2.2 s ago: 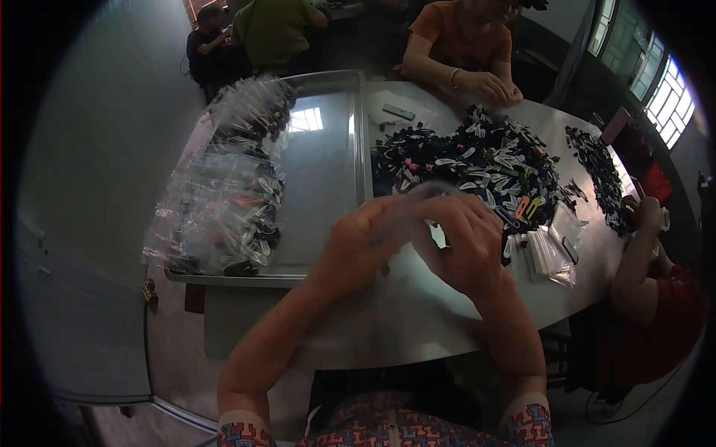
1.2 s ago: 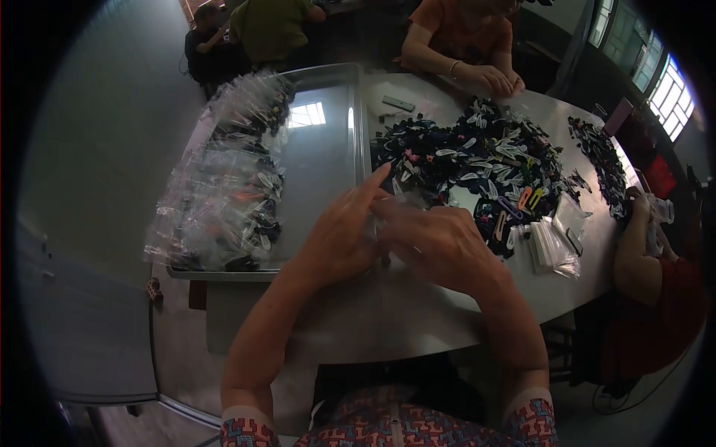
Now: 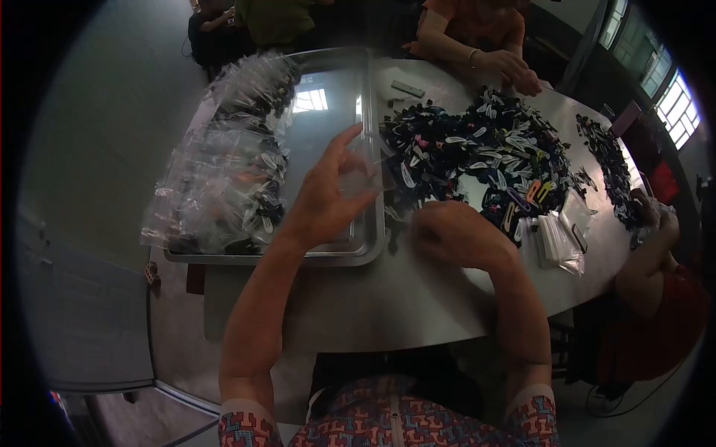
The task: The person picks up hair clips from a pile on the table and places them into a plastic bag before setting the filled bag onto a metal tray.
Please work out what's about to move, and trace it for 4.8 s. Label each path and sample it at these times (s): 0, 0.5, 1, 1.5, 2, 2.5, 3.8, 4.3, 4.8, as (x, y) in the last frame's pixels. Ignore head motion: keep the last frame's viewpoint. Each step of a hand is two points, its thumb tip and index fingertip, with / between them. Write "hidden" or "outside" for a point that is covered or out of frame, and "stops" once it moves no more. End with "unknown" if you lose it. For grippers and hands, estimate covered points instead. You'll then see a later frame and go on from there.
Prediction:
clear plastic bag: (365, 179) (376, 172) (385, 178) (392, 195) (381, 176) (380, 177) (382, 178) (382, 176) (389, 183)
black hair clip: hidden hidden (409, 191) (392, 193) hidden hidden hidden hidden hidden
left hand: (373, 197)/(361, 124) (378, 202)/(369, 132) (383, 204)/(374, 136) (392, 212)/(386, 144) (381, 201)/(369, 137) (382, 202)/(371, 140) (391, 207)/(384, 148) (394, 206)/(384, 148) (399, 214)/(393, 155)
right hand: (422, 243)/(425, 234) (404, 242)/(404, 236) (423, 206)/(419, 190) (414, 194)/(413, 181) (419, 215)/(415, 205) (437, 191)/(429, 173) (495, 195)/(491, 175) (498, 171)/(493, 150) (494, 153)/(495, 132)

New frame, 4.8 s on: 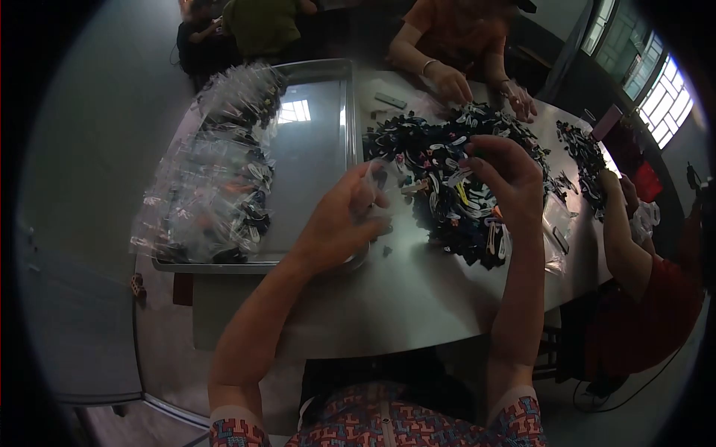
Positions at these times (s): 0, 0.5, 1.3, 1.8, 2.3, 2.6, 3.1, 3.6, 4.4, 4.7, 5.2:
clear plastic bag: (373, 192) (385, 203) (393, 210) (388, 205) (386, 208) (387, 207) (387, 211) (389, 214) (388, 210) (388, 208) (381, 212)
yellow hair clip: (462, 194) (462, 194) (462, 194) (459, 184) (459, 179) (464, 164) (412, 203) (383, 234) (388, 233) (389, 233) (345, 219)
small purple hair clip: (465, 164) (399, 185) hidden hidden hidden hidden hidden hidden hidden hidden hidden
pale hair clip: hidden hidden hidden hidden hidden hidden hidden hidden (463, 165) (395, 194) hidden
left hand: (383, 222)/(376, 165) (397, 234)/(390, 171) (404, 247)/(403, 188) (401, 242)/(399, 186) (401, 240)/(399, 199) (401, 239)/(399, 198) (405, 243)/(399, 184) (401, 245)/(399, 183) (399, 242)/(398, 185) (406, 236)/(404, 176) (403, 245)/(404, 189)
right hand: (473, 161)/(473, 140) (411, 201)/(409, 190) (421, 193)/(426, 174) (466, 194)/(471, 188) (475, 187)/(476, 183) (473, 175)/(472, 169) (441, 202)/(433, 188) (468, 179)/(468, 171) (486, 162)/(477, 150) (418, 207)/(408, 187) (406, 218)/(402, 203)

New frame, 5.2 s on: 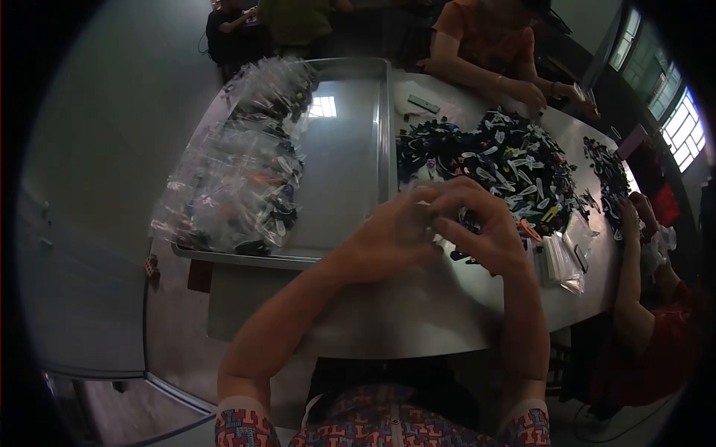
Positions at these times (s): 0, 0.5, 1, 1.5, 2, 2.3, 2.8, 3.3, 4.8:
clear plastic bag: (418, 219) (396, 200) (293, 188) (294, 188) (284, 195) (267, 202) stops
clear plastic bag: hidden hidden hidden hidden hidden hidden (560, 250) (548, 251) (459, 267)
yellow hair clip: (377, 221) (339, 207) (309, 196) (300, 199) (292, 201) stops
left hand: (433, 252)/(437, 196) (399, 190)/(400, 170) (291, 162)/(270, 134) (298, 164)/(299, 144) (305, 181)/(307, 169) (409, 220)/(414, 201) (437, 251)/(442, 235) (492, 265)/(485, 232) (468, 270)/(472, 258)
right hand: (439, 226)/(436, 210) (443, 198)/(436, 184) (452, 190)/(441, 183) (447, 195)/(437, 187) (445, 200)/(436, 191) (526, 182)/(521, 176) (573, 235)/(579, 234) (555, 237)/(558, 225) (575, 245)/(581, 238)

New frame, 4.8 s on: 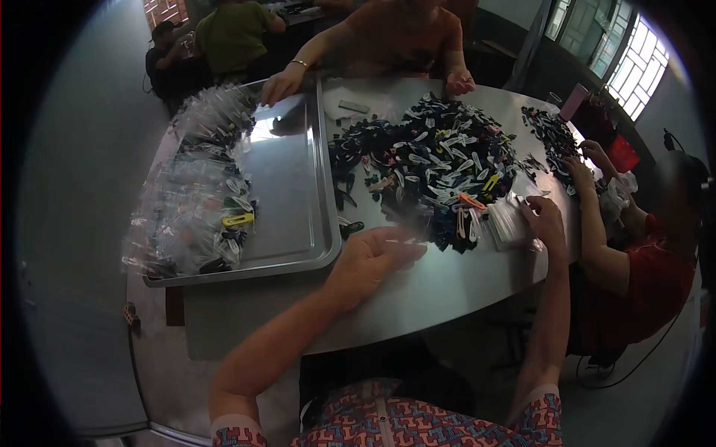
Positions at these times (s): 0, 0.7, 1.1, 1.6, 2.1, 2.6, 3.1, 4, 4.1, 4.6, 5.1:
clear plastic bag: (401, 246) (394, 247) (397, 227) (395, 237) (393, 234) (394, 239) (395, 233) (390, 227) (391, 227) (390, 228) (397, 225)
left hand: (409, 246)/(413, 235) (408, 255)/(411, 243) (415, 257)/(393, 198) (402, 254)/(395, 201) (414, 267)/(396, 197) (400, 273)/(401, 213) (398, 262)/(394, 205) (398, 260)/(391, 206) (397, 259)/(390, 206) (398, 257)/(389, 202) (403, 256)/(391, 202)
right hand: (524, 206)/(529, 198) (412, 241)/(419, 228) (421, 225)/(432, 219) (421, 270)/(403, 236) (413, 253)/(414, 244) (399, 267)/(390, 258) (453, 216)/(444, 206) (409, 193)/(398, 175) (416, 189)/(408, 171) (382, 210)/(368, 177) (387, 194)/(382, 159)

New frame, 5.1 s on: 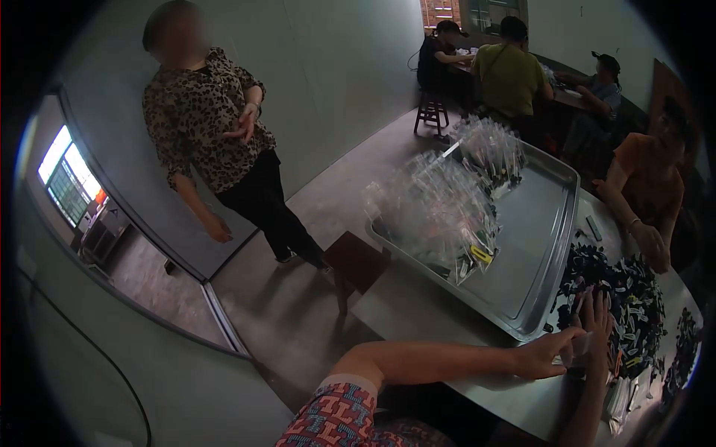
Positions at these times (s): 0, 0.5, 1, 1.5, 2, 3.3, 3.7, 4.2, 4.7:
small dark hair clip: hidden hidden hidden (590, 344) (604, 334) (586, 344) hidden hidden hidden
right hand: (578, 320)/(593, 291) (587, 315)/(602, 293) (603, 341)/(603, 337) (595, 350)/(597, 342) (608, 342)/(611, 336) (587, 355)/(595, 346) (599, 348)/(605, 339) (588, 358)/(591, 351) (594, 353)/(597, 349)

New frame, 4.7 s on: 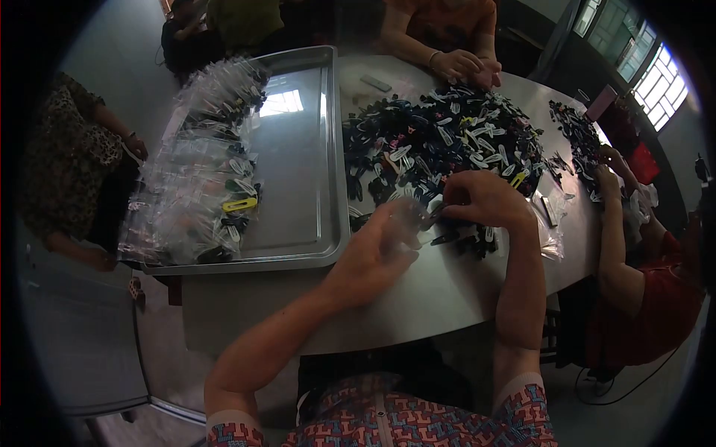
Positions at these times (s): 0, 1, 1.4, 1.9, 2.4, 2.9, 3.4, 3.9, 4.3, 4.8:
dark snap hair clip: hidden (443, 211) (439, 223) (453, 190) (424, 214) (416, 214) (413, 216) (424, 207) (408, 225) hidden
right hand: (451, 207)/(452, 199) (463, 211)/(459, 203) (452, 229)/(447, 216) (468, 201)/(467, 185) (441, 222)/(442, 207) (437, 217)/(431, 204) (432, 222)/(428, 210) (452, 213)/(444, 200) (432, 239)/(418, 228) (434, 195)/(420, 183)

